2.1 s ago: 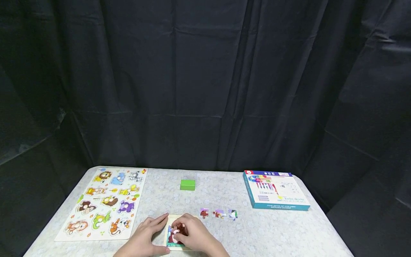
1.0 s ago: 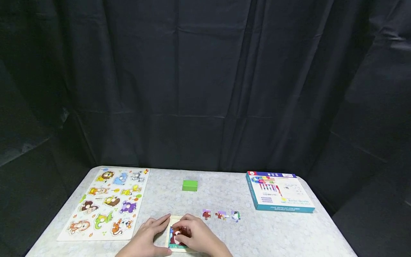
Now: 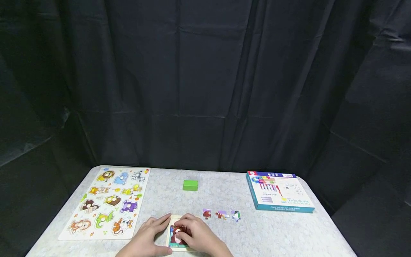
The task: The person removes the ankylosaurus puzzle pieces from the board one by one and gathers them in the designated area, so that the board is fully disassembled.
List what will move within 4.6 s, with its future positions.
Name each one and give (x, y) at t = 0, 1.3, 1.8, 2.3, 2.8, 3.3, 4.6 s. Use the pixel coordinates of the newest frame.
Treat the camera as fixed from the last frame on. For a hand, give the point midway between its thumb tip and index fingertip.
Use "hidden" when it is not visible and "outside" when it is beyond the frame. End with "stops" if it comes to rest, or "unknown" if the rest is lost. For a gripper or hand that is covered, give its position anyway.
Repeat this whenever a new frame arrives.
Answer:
blue, brown and white jigsaw edge piece: (175, 231) (206, 215) (207, 226) stops
right hand: (184, 224) (213, 210) (214, 221) (214, 222) (214, 223) (214, 222) (205, 211)

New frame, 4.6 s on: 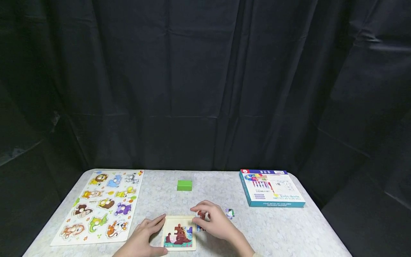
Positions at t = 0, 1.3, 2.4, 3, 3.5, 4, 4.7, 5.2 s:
right hand: (200, 210) (185, 224) stops

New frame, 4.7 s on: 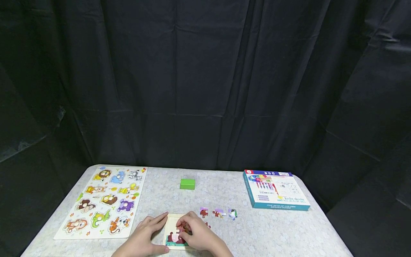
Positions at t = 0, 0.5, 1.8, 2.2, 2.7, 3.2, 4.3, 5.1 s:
dark brown jigsaw center piece: (180, 229) (181, 229) (181, 230) (181, 229) (181, 229) (182, 227) (188, 214) (220, 224)
right hand: (187, 226) (187, 224) (189, 223) (188, 225) (188, 223) (189, 222) (196, 208) (226, 217)

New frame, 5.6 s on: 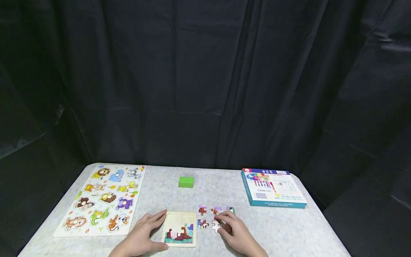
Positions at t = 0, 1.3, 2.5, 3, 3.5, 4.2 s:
right hand: (222, 218) (223, 218) (203, 204) (195, 219) (195, 223) (195, 223)

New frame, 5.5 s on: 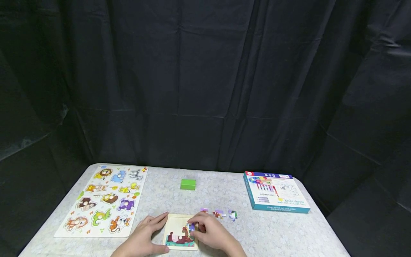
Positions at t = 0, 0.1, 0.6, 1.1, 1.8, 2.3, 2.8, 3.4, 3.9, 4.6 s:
purple, blue and brown jigsaw edge piece: (191, 228) (191, 225) (195, 220) (218, 208) (235, 229) (234, 229) (234, 228) (234, 228) (234, 229) hidden
right hand: (197, 223) (197, 220) (202, 215) (225, 204) (241, 224) (242, 225) (241, 222) (241, 223) (242, 222) (213, 208)

